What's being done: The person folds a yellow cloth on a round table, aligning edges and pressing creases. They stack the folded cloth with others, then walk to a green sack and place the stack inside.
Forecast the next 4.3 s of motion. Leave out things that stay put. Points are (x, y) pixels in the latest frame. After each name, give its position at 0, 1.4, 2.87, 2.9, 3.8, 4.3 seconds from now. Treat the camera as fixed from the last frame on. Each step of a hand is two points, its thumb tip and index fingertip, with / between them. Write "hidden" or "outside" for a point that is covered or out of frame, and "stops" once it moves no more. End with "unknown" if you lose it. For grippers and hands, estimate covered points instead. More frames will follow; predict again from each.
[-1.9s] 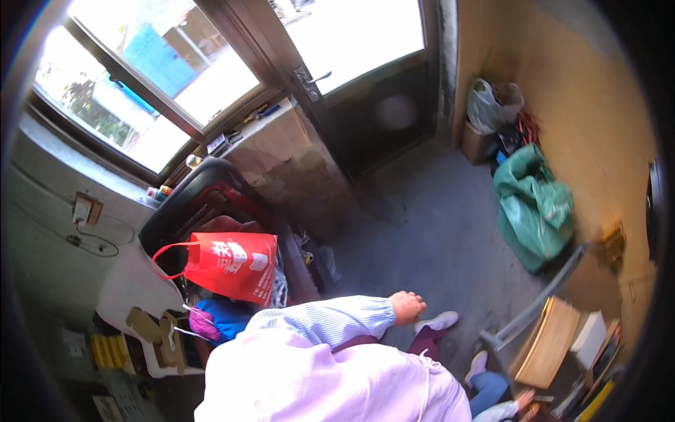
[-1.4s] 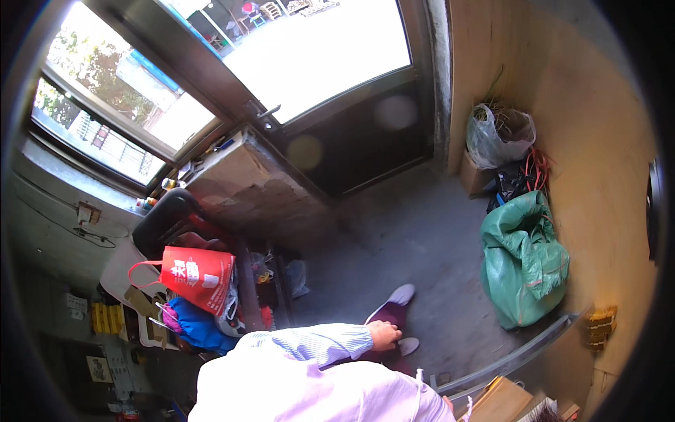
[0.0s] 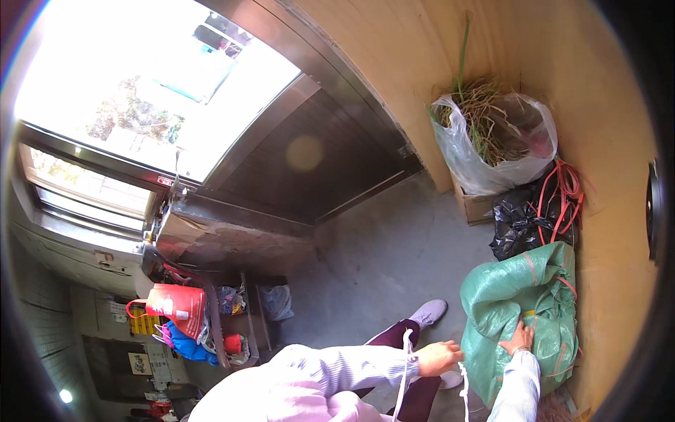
green woven sack: (520, 316) (508, 335) (517, 336) (518, 338) (534, 366) (534, 366)
left hand: (451, 367)/(459, 359) (477, 295)/(481, 279) (508, 342)/(524, 341) (507, 342)/(524, 339) (502, 329)/(509, 322) (397, 355)/(400, 355)
right hand: (499, 345)/(524, 318) (480, 382)/(486, 375) (516, 384)/(531, 368) (520, 388)/(538, 369) (491, 387)/(502, 382) (365, 405)/(372, 404)

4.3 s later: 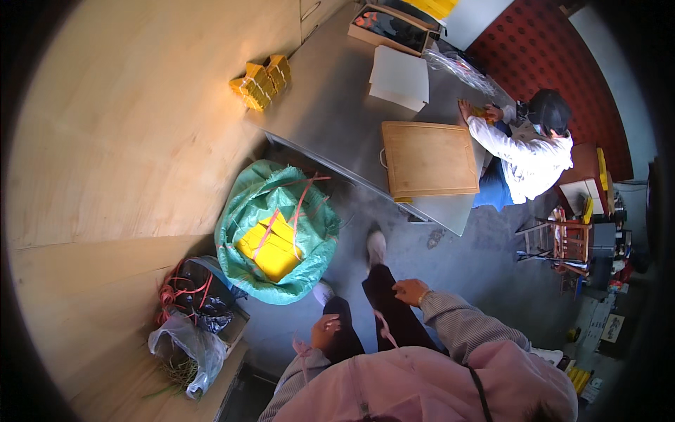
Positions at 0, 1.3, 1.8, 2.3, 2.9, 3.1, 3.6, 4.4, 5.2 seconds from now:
red-handled scissors: hidden hidden (461, 66) (461, 66) hidden hidden hidden (484, 66) (449, 96)
left hand: (334, 323)/(336, 317) (334, 131)/(323, 114) (355, 105)/(337, 90) (355, 106)/(336, 91) (357, 107)/(339, 90) (360, 104)/(339, 90) (358, 110)/(341, 87) (354, 118)/(342, 103) (368, 204)/(368, 199)
right hand: (394, 295)/(392, 289) (454, 121)/(465, 113) (454, 87)/(464, 73) (450, 90)/(453, 83) (464, 82)/(464, 77) (467, 86)/(467, 88) (466, 95)/(467, 88) (480, 55)/(486, 55) (447, 85)/(440, 88)

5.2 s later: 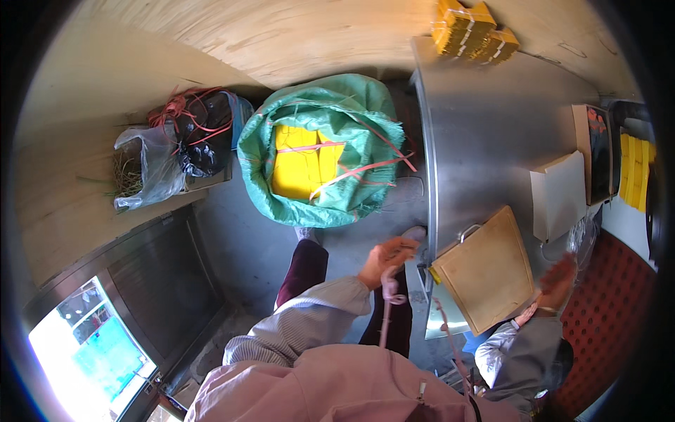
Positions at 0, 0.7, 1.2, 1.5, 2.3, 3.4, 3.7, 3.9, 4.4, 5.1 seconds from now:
green woven sack: (320, 150) (320, 150) (320, 150) (320, 150) (320, 150) (320, 150) (320, 150) (320, 150) (314, 145) (338, 151)
red-handled scissors: (559, 270) (278, 215) (325, 173) (324, 174) (322, 174) (511, 195) (510, 194) (495, 181) stops
left hand: (411, 253)/(416, 245) (277, 199)/(297, 202) (323, 157)/(326, 147) (325, 154)/(324, 148) (320, 151)/(324, 149) (295, 207)/(294, 201) (290, 201)/(287, 194) (286, 171)/(286, 161) (261, 142)/(265, 123) (280, 175)/(282, 166)
right hand: (569, 259)/(563, 249) (286, 231)/(293, 234) (329, 176)/(329, 191) (326, 179)/(327, 193) (320, 184)/(325, 193) (511, 205)/(517, 204) (513, 196)/(521, 192) (451, 183)/(454, 173) (324, 110)/(338, 106) (422, 149)/(421, 143)

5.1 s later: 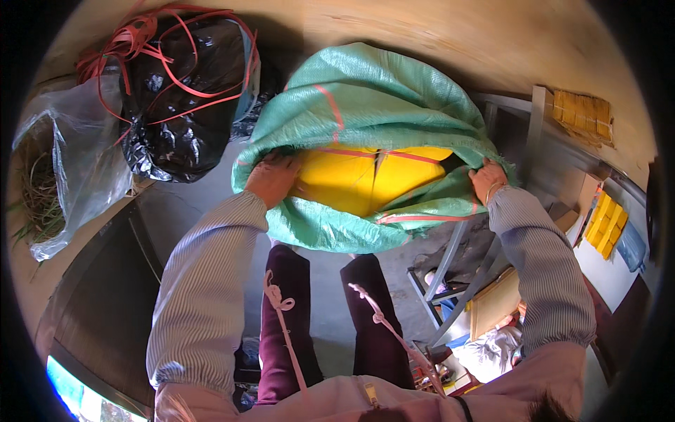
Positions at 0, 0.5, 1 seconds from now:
green woven sack: (367, 150) (383, 152) (358, 142)
left hand: (290, 175)/(293, 161) (387, 240)/(391, 214) (339, 205)/(343, 198)
right hand: (475, 180)/(469, 169) (489, 186)/(482, 161) (376, 144)/(382, 130)

